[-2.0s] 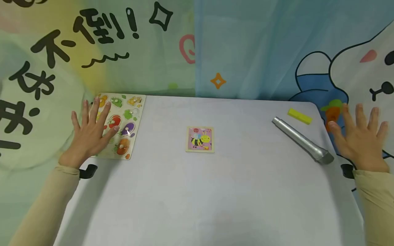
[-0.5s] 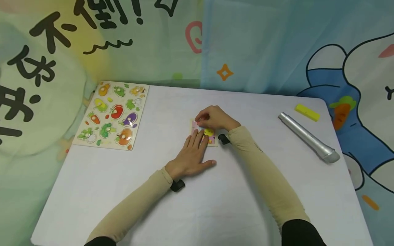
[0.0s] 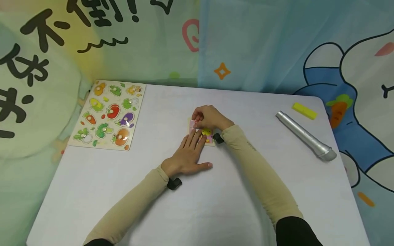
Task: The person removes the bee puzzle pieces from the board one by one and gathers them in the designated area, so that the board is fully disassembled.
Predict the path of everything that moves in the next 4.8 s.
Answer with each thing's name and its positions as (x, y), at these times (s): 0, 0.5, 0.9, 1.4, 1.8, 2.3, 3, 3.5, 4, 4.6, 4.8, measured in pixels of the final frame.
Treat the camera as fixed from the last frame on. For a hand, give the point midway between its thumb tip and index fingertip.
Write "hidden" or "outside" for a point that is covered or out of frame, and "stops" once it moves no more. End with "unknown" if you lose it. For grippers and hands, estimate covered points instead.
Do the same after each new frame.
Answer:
pink corner puzzle piece with red mark: (194, 124) (194, 124) (194, 123) (193, 123) (193, 123) (198, 119) (225, 118) (230, 119) stops
right hand: (199, 124) (198, 123) (197, 123) (197, 123) (197, 123) (202, 119) (229, 117) (235, 119) stops

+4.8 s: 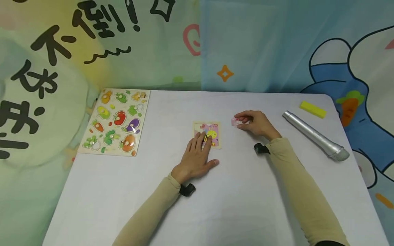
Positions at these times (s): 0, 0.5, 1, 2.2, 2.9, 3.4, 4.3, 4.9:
pink edge puzzle piece with red tab: (207, 126) (207, 126) (207, 126) (206, 126) (205, 126) (207, 123) (223, 117) (241, 115)
right hand: (240, 122) (241, 121) (232, 116) (207, 127) (206, 125) (210, 124) (227, 116) (246, 116)

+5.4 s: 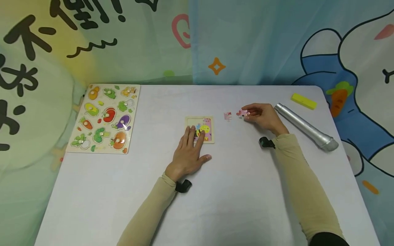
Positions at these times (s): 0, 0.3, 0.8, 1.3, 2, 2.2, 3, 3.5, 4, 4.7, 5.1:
right hand: (248, 113) (245, 115) (245, 115) (245, 115) (239, 111) (226, 114) (210, 123) stops

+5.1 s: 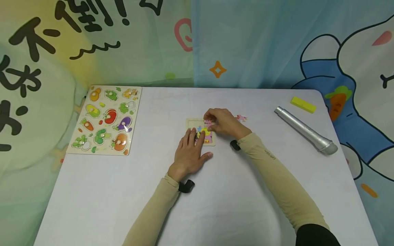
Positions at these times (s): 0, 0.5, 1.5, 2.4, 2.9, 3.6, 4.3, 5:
pink corner puzzle piece with yellow tab: (209, 124) (208, 124) (228, 119) (255, 119) stops
right hand: (211, 124) (210, 125) (232, 118) (259, 117) (257, 118) (257, 118) (234, 112) (199, 123)

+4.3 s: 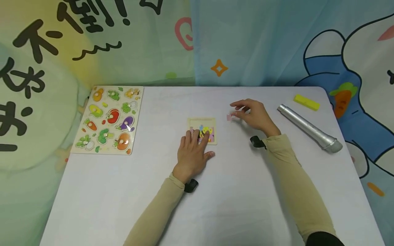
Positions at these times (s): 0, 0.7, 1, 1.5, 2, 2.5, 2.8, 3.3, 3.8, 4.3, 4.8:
pink bee tail puzzle piece: (194, 131) (194, 131) (194, 131) (194, 130) (194, 130) (194, 130) (194, 131) (194, 131) (194, 131) (194, 130) (205, 120)
right hand: (236, 110) (201, 122) (199, 128) (198, 129) (198, 128) (197, 128) (197, 127) (197, 127) (197, 127) (197, 124) (210, 115)

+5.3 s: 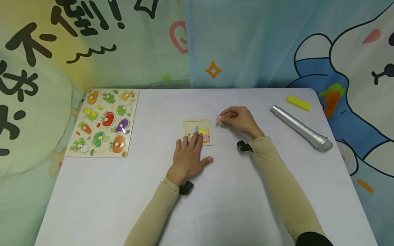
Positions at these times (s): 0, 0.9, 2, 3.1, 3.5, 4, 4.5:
pink bee tail puzzle piece: (220, 120) (224, 128) (225, 129) hidden hidden hidden hidden
striped bee body puzzle piece: (198, 131) (198, 131) (198, 131) (198, 132) (197, 132) (197, 131) (205, 128)
right hand: (224, 118) (230, 128) (226, 124) (204, 127) (204, 127) (203, 126) (211, 123)

